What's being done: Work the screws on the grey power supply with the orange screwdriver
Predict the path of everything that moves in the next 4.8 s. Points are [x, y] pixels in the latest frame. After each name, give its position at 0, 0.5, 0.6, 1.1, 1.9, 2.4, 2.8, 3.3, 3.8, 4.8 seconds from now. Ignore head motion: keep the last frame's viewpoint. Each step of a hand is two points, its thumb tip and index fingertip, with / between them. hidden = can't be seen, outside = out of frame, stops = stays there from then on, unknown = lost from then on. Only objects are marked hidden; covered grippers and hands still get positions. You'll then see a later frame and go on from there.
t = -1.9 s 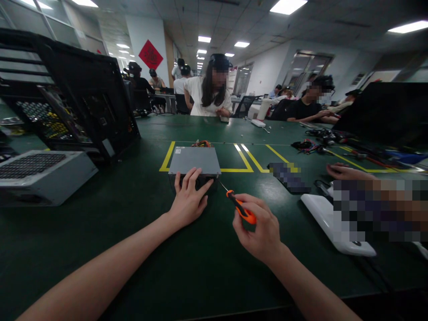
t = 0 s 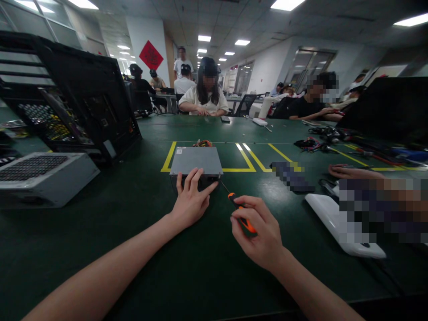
right hand: [236, 220]/[234, 215] [237, 218]/[236, 212] [239, 216]/[240, 205] [237, 218]/[236, 214] [235, 219]/[231, 213] [233, 218]/[234, 206] [236, 217]/[236, 204] [237, 216]/[237, 208] [235, 216]/[233, 210] [235, 218]/[233, 214]

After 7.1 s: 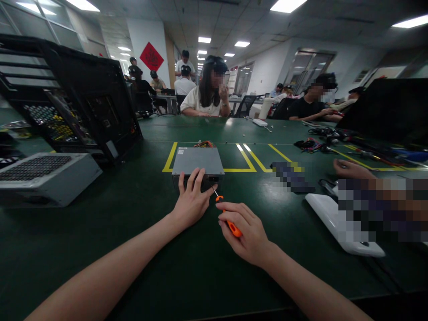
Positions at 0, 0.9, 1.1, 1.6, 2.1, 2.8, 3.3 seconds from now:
left hand: [210, 197]/[217, 186] [210, 197]/[217, 186] [210, 197]/[217, 185] [208, 196]/[211, 190] [197, 192]/[202, 187] [200, 191]/[205, 184] [200, 190]/[205, 182]
right hand: [223, 225]/[218, 221] [220, 224]/[222, 211] [218, 228]/[216, 219] [220, 224]/[219, 209] [225, 222]/[220, 214] [224, 220]/[222, 208] [229, 219]/[223, 213]

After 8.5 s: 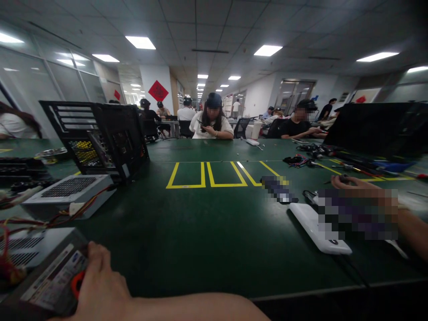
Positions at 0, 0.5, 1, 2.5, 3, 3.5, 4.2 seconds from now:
orange and black screwdriver: [78, 284] [142, 293] [266, 299] [241, 220] [227, 200] [224, 202] [234, 200]
grey power supply with coloured cables: [41, 272] [65, 292] [207, 263] [203, 192] [199, 178] stops
right hand: outside/[94, 243] outside/[144, 249] [254, 299]/[245, 264] [223, 194]/[220, 197] [216, 178]/[214, 185] [216, 180]/[214, 187] [231, 184]/[228, 186]

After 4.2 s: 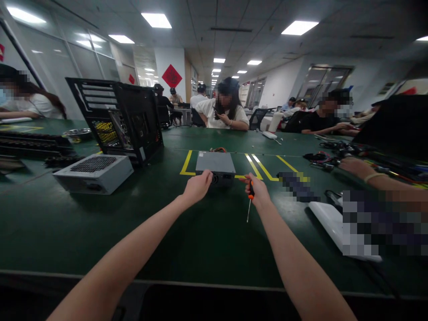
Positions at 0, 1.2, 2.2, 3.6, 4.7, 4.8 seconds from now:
orange and black screwdriver: [251, 192] [257, 189] [257, 188] [247, 198] [227, 188] [226, 191]
small screw: hidden hidden hidden [222, 218] [201, 189] [197, 186]
left hand: [212, 175]/[210, 177] [229, 194]/[230, 193] [218, 208]/[220, 206] [221, 222]/[222, 219] [198, 191]/[200, 187] [195, 188]/[197, 184]
right hand: [249, 175]/[246, 178] [263, 167]/[258, 172] [265, 165]/[260, 170] [266, 185]/[254, 191] [232, 182]/[240, 182] [230, 188]/[236, 187]

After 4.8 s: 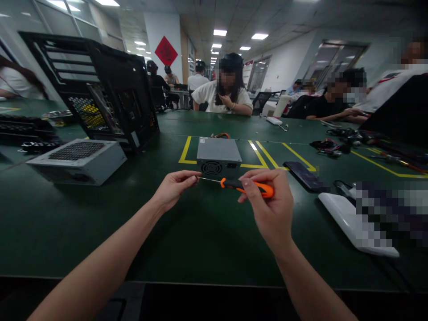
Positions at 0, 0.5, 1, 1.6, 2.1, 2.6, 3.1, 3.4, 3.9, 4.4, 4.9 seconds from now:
orange and black screwdriver: [239, 185] [232, 228] [239, 217] [247, 212] [226, 212] [220, 203] [234, 195] [237, 197] [227, 230] [226, 238] [228, 236]
small screw: [199, 177] [212, 184] [227, 171] hidden hidden hidden hidden [226, 191] [215, 178] [215, 181] [218, 184]
left hand: [197, 179]/[199, 174] [212, 181]/[211, 178] [243, 181]/[241, 180] [220, 175]/[224, 163] [219, 187]/[231, 188] [216, 185]/[226, 183] [225, 188]/[229, 191] [225, 190]/[227, 193] [213, 176]/[216, 181] [215, 178]/[219, 185] [219, 179]/[222, 186]
right hand: [246, 182]/[252, 180] [231, 230]/[227, 225] [238, 206]/[235, 210] [239, 207]/[237, 206] [224, 214]/[219, 213] [220, 206]/[216, 204] [230, 195]/[229, 194] [232, 196]/[231, 195] [226, 225]/[216, 223] [225, 233]/[215, 228] [229, 230]/[225, 228]

